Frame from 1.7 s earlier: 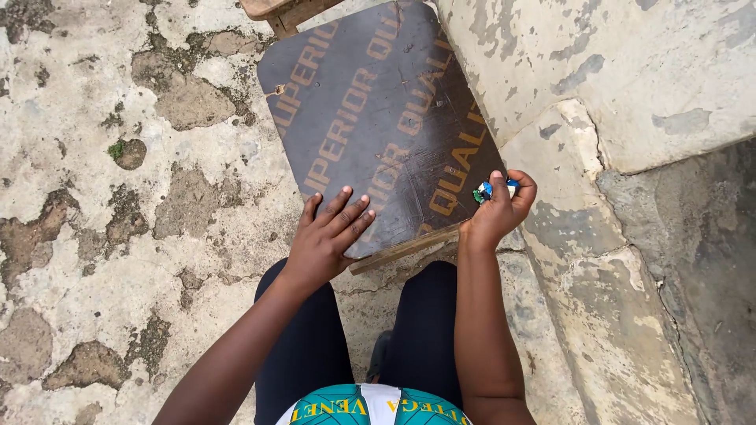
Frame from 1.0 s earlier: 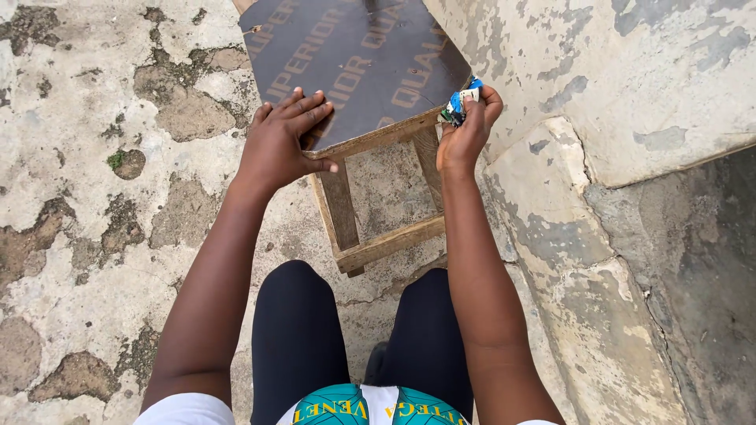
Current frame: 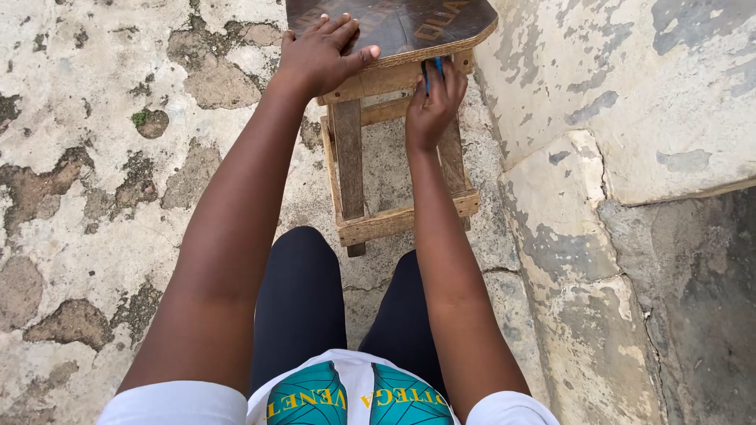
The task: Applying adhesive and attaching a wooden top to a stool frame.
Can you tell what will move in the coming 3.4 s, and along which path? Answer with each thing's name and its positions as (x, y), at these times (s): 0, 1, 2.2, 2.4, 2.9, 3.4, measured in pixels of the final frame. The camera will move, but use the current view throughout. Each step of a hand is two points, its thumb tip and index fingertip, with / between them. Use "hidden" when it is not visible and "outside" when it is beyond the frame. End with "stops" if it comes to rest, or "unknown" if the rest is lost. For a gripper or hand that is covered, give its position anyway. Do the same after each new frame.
blue patterned cloth: (432, 70) (433, 65) (427, 60) (362, 79) (343, 78) hidden
left hand: (377, 55)/(353, 19) (373, 54)/(347, 19) (371, 49)/(346, 21) (366, 56)/(339, 20) (368, 55)/(343, 17) (373, 45)/(343, 46)
right hand: (427, 70)/(433, 58) (431, 69)/(429, 49) (405, 68)/(414, 55) (362, 86)/(357, 66) (331, 90)/(323, 74) (334, 91)/(320, 73)

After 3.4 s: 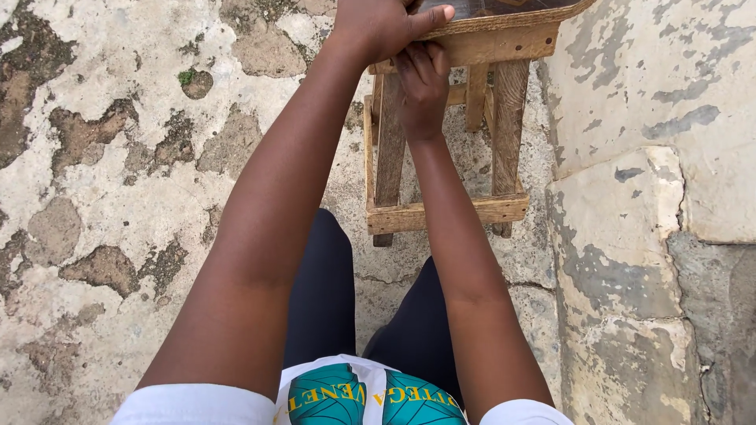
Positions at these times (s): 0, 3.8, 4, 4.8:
blue patterned cloth: hidden (393, 160) (392, 152) (384, 187)
left hand: (450, 20)/(413, 19) (439, 35)/(408, 28) unknown
right hand: (397, 69)/(387, 46) (375, 159)/(408, 142) (372, 154)/(406, 136) (397, 167)/(407, 148)

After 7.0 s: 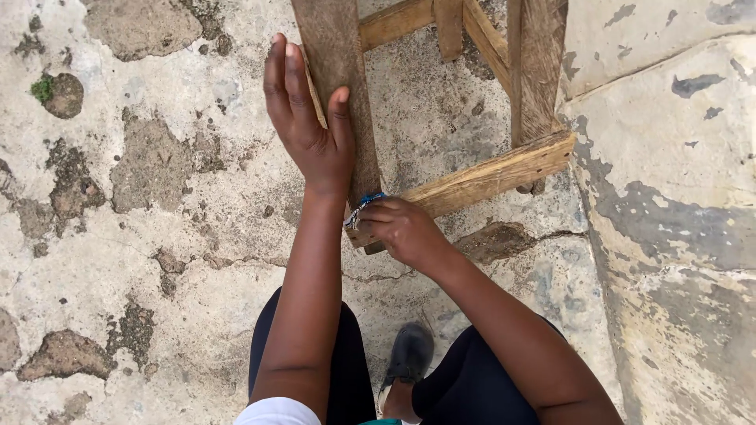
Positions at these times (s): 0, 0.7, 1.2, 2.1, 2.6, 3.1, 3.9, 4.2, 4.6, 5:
wooden stool with dark top: (437, 77) (388, 45) (379, 25) outside outside outside outside outside outside outside
blue patterned cloth: (366, 205) (394, 176) (509, 77) outside outside outside outside outside outside outside
left hand: (343, 85)/(281, 45) (334, 83)/(304, 50) (345, 87)/(346, 51) (348, 79)/(356, 50) (353, 81)/(365, 49) (353, 81)/(367, 53) (354, 79)/(367, 53) (356, 78)/(372, 54) (357, 78)/(372, 57) (357, 83)/(369, 65)
right hand: (380, 227)/(366, 227) (393, 187)/(404, 169) (507, 93)/(518, 71) outside outside outside outside (501, 11)/outside outside outside

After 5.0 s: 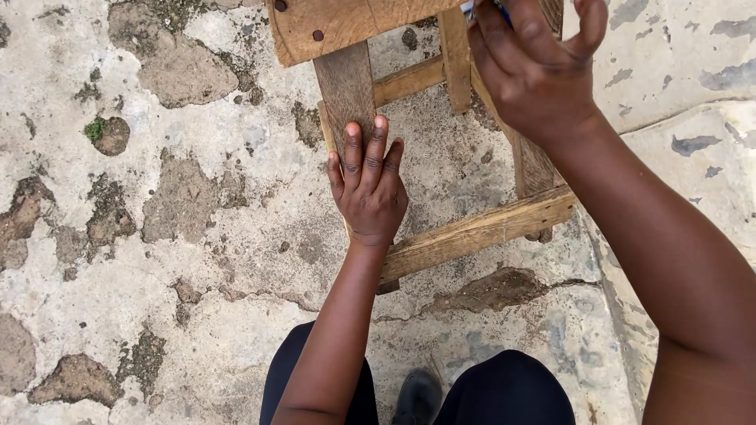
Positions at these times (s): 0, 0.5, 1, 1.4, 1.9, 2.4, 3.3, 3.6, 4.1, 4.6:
wooden stool with dark top: (413, 85) (416, 87) (427, 94) (426, 103) (434, 114) (432, 109) (426, 115) (419, 111) (414, 109) (412, 109)
blue patterned cloth: (478, 8) (481, 110) (558, 86) (543, 71) (595, 169) (497, 205) (583, 196) (593, 189) (562, 203) (577, 192)
left hand: (389, 154)/(400, 139) (387, 155)/(400, 142) (385, 155)/(394, 140) (385, 155)/(390, 142) stops
right hand: (484, 46)/(481, 35) (502, 137)/(494, 134) (547, 114)/(575, 76) (543, 100)/(546, 71) (509, 150)/(591, 116) (490, 232)/(487, 223) (581, 209)/(570, 192) (572, 203)/(565, 194) (572, 201)/(567, 194) (578, 204)/(578, 187)

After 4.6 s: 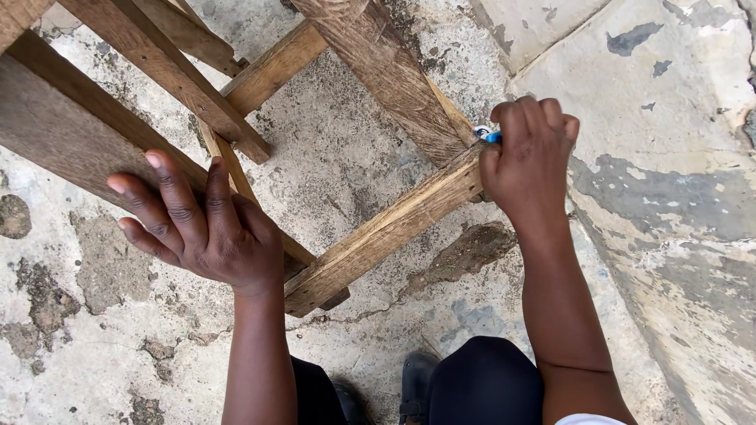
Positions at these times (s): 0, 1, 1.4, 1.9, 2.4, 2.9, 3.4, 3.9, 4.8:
wooden stool with dark top: (242, 112) (254, 109) (272, 111) (296, 110) (338, 76) (337, 72) (331, 78) (278, 115) (289, 108)
blue patterned cloth: (488, 136) (392, 201) (491, 225) (441, 219) (435, 203) (478, 178) (502, 168) (526, 146) (543, 253)
left hand: (218, 180)/(229, 158) (212, 184)/(227, 162) (208, 182)/(216, 165) (229, 178)/(188, 155) (409, 184)/(374, 176) (415, 186)/(377, 171) (419, 185)/(382, 166) (424, 206)/(391, 191) (421, 209)/(393, 193)
right hand: (494, 151)/(486, 130) (385, 240)/(377, 245) (484, 216)/(491, 209) (410, 241)/(414, 214) (411, 220)/(415, 194) (487, 141)/(489, 121) (516, 129)/(516, 131) (542, 90)/(539, 92) (563, 202)/(559, 201)

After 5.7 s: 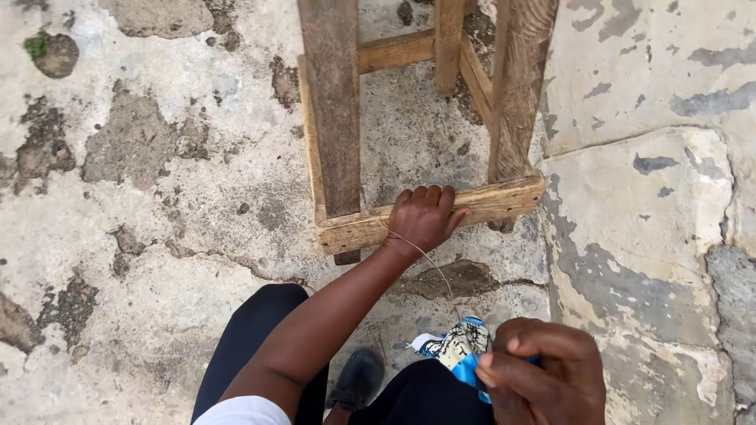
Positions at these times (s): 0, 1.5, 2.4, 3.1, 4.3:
wooden stool with dark top: (413, 83) (439, 40) (399, 96) (406, 103) (408, 106)
blue patterned cloth: (461, 351) (352, 229) (541, 243) (484, 252) (371, 306)
left hand: (465, 209)/(447, 192) (474, 201)/(478, 194) (463, 206)/(446, 190) (460, 206)/(440, 186) (472, 216)/(454, 207)
right hand: (479, 361)/(487, 358) (352, 177)/(373, 165) (566, 216)/(571, 215) (498, 227)/(496, 227) (383, 289)/(388, 262)

